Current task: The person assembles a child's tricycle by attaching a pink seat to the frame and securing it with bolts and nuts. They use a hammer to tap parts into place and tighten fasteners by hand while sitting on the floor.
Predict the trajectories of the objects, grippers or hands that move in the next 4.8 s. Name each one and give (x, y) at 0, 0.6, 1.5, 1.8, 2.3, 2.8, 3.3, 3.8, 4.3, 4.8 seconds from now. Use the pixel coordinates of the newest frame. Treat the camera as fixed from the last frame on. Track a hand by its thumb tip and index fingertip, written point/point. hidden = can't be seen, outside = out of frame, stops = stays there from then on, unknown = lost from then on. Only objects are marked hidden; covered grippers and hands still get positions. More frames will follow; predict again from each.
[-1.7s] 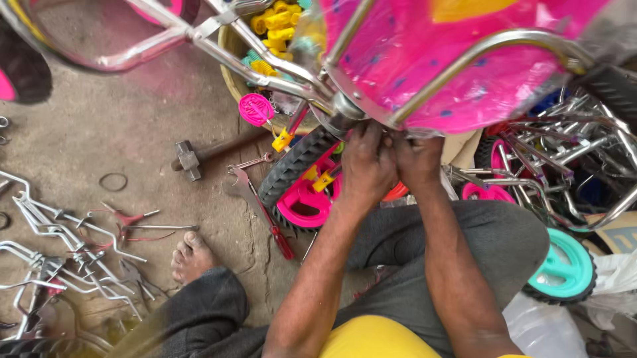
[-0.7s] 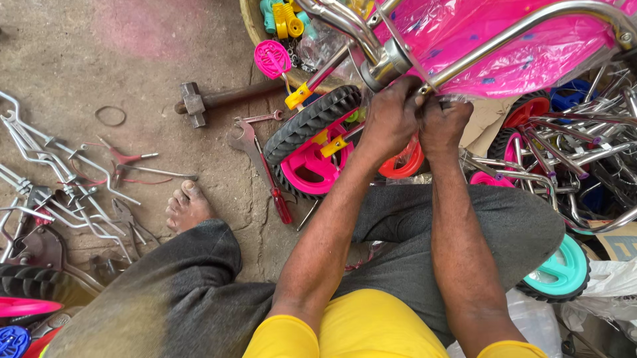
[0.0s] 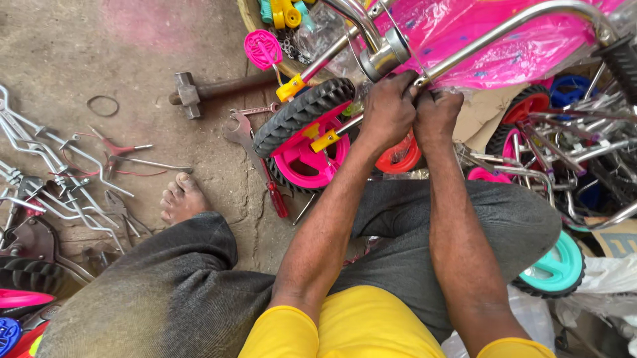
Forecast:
tricycle with pink and yellow plastic-wrapped fairing: (423, 40) (417, 37) (406, 33) (403, 36) (403, 42) (399, 45) (398, 25) outside outside outside
left hand: (416, 85)/(417, 79) (411, 84)/(415, 71) (383, 92)/(381, 87) (378, 91)/(381, 79) (375, 104)/(377, 85) (370, 108)/(374, 86) (374, 97)/(373, 77) (350, 68)/(337, 51) (274, 37)/(254, 34) (218, 52)/(219, 66)
right hand: (420, 88)/(414, 89) (418, 82)/(414, 97) (382, 96)/(383, 90) (393, 102)/(390, 85) (385, 104)/(366, 94) (360, 115)/(355, 106) (376, 97)/(364, 81) (361, 63)/(359, 37) (324, 85)/(312, 58) (481, 135)/(472, 95)

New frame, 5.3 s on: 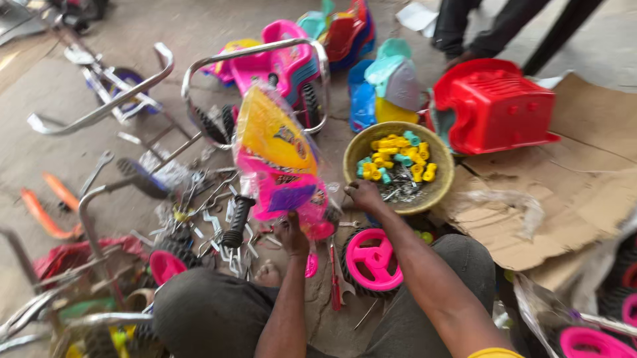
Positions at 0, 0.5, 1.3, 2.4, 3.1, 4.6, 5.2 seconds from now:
tricycle with pink and yellow plastic-wrapped fairing: (279, 164) (260, 171) (247, 160) (295, 152) (254, 163) (284, 150) (284, 150)
left hand: (291, 210)/(297, 217) (273, 222)/(280, 226) (229, 184)/(247, 172) (302, 200)/(304, 208) (304, 236)/(300, 231) (364, 173)/(364, 168) (362, 170)/(363, 169)
right hand: (343, 196)/(343, 193) (314, 217)/(310, 213) (338, 174)/(330, 175) (322, 210)/(326, 187) (362, 210)/(352, 204) (401, 186)/(396, 184) (404, 188)/(407, 186)

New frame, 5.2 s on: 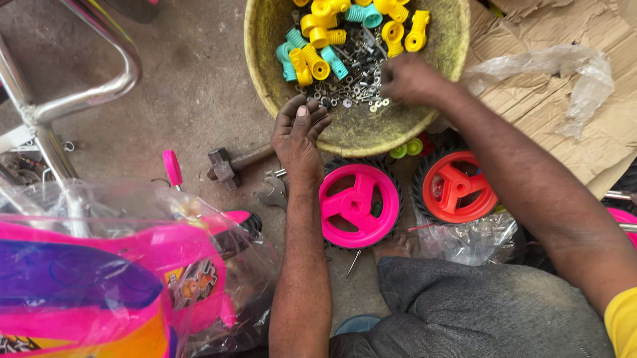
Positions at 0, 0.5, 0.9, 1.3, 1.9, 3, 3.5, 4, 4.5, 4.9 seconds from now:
small metal bolt: hidden hidden hidden hidden hidden hidden (342, 116) (341, 109) (320, 95) (324, 107)
left hand: (302, 109)/(302, 98) (303, 109)/(305, 98) (307, 109)/(308, 98) (310, 106)/(309, 91) (318, 105)/(316, 91) (314, 106)/(316, 94) (334, 112)/(338, 102) (346, 110)/(342, 113) (317, 102)/(320, 99) (313, 107)/(325, 109)
right hand: (382, 93)/(385, 84) (377, 69)/(375, 64) (339, 113)/(330, 82) (366, 106)/(361, 104) (364, 138)/(352, 125) (364, 98)/(365, 95) (365, 110)/(364, 113) (353, 116)/(358, 112) (369, 112)/(367, 111) (370, 122)/(367, 119)

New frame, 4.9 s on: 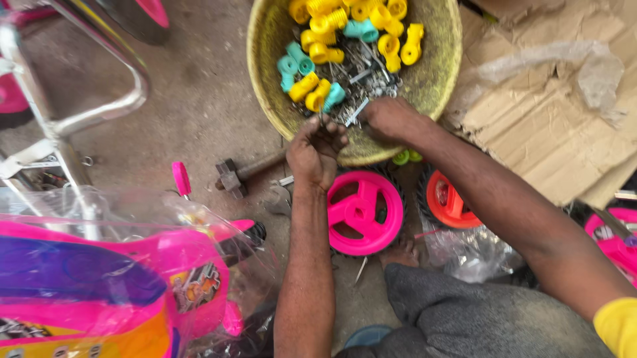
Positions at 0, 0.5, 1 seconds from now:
small metal bolt: (322, 118) (343, 123) (343, 121)
left hand: (311, 119)/(324, 120) (337, 123)/(343, 124) (341, 122)/(346, 125)
right hand: (369, 130)/(366, 127) (359, 109)/(356, 110) (353, 114)/(348, 110)

